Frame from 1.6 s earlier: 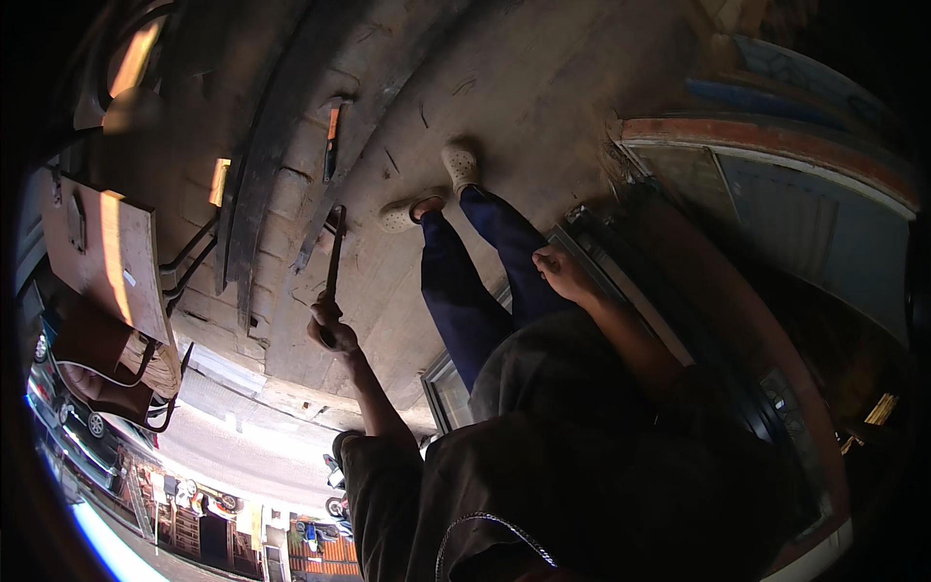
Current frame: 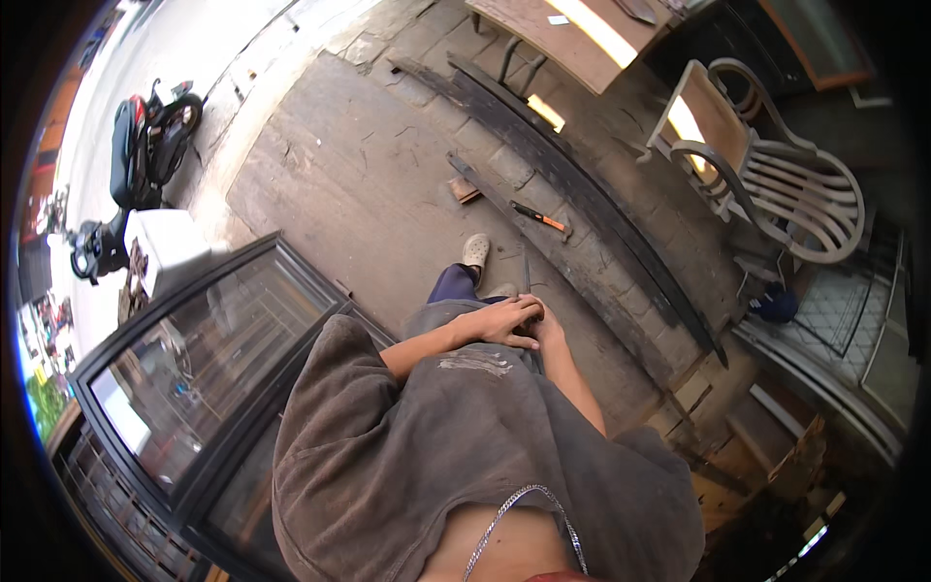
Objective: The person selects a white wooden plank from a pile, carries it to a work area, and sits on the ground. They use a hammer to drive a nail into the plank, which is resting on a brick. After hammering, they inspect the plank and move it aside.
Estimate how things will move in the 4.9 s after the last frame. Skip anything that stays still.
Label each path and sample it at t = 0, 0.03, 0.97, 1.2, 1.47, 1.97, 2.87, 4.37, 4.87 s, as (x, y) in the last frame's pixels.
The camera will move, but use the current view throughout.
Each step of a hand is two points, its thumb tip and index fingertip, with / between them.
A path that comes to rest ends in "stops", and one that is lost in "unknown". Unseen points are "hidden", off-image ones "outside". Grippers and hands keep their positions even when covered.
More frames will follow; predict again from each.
dark metal crowbar: (525, 279) (516, 277) hidden hidden hidden (514, 455) (447, 514) (450, 530) (450, 530)
left hand: (530, 348)/(533, 315) (528, 344)/(530, 311) (530, 414)/(533, 398) (519, 448)/(515, 427) (553, 470)/(547, 462) (585, 505)/(585, 499) outside unknown
right hand: (523, 295)/(515, 298) (520, 292)/(513, 296) (587, 273)/(591, 262) (578, 279)/(578, 270) (567, 288)/(565, 282) (512, 391)/(512, 386) (441, 469)/(442, 469) (452, 480)/(454, 471) (442, 487)/(443, 479)

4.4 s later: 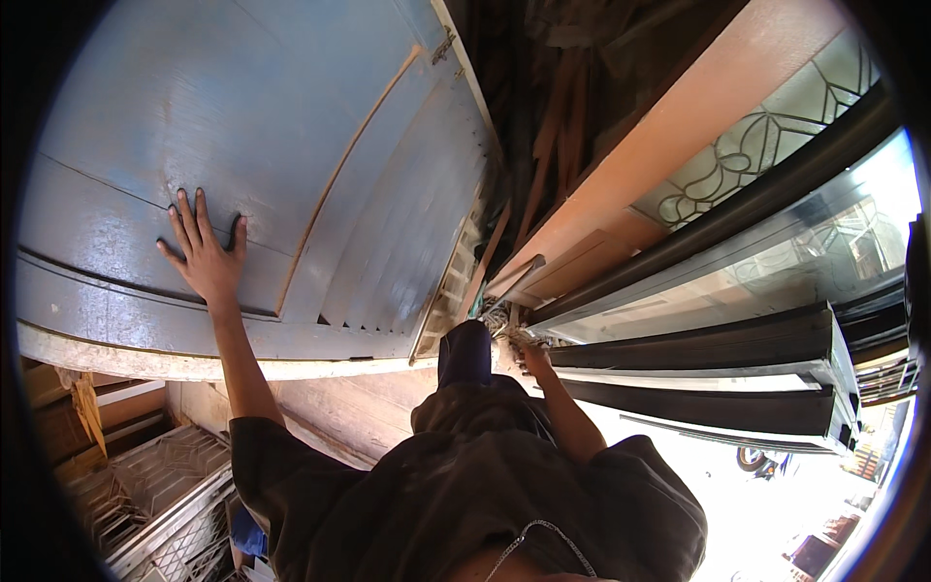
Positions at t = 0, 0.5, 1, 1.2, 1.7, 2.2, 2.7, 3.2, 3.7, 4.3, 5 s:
right hand: (519, 342)/(516, 351) (539, 352)/(536, 356) (433, 282)/(442, 275) (397, 243)/(409, 224) (315, 152)/(332, 111) (304, 185)/(308, 144) (389, 190)/(383, 198) (555, 110)/(561, 122) (618, 71)/(622, 83) (629, 32)/(633, 44) (601, 21)/(609, 31)

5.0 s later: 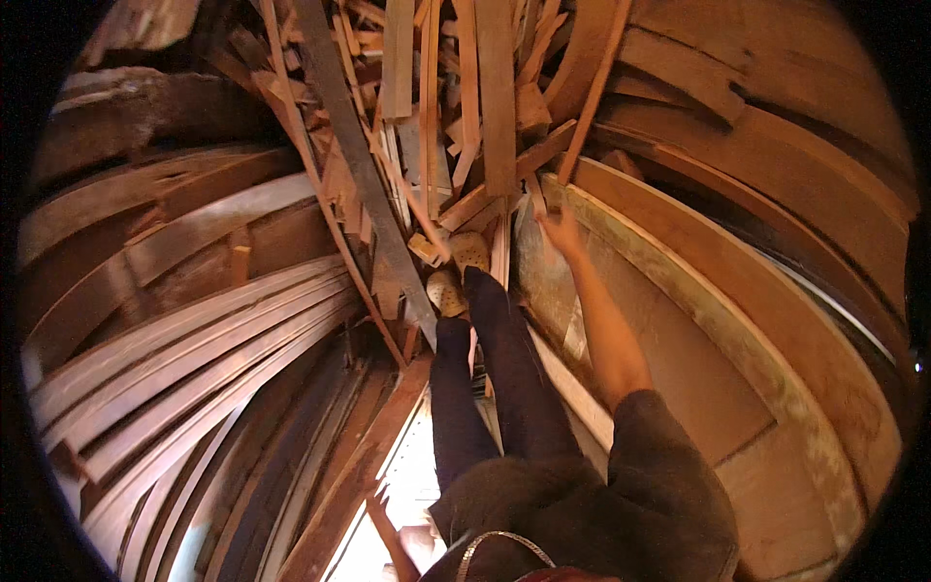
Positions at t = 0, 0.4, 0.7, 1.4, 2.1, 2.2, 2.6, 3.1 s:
short square wooden block: (532, 109) (535, 103) (536, 106) (499, 237) (450, 558) (459, 556) (468, 535) (430, 527)
left hand: (370, 493)/(376, 482) (430, 493)/(430, 491) (426, 507)/(427, 503) (461, 494)/(461, 485) (462, 548)/(466, 533) (469, 547)/(477, 531) (479, 530)/(485, 509) (437, 524)/(438, 507)
right hand: (537, 211)/(552, 204) (525, 109)/(560, 115) (531, 116)/(558, 120) (552, 247)/(534, 236) outside outside outside outside

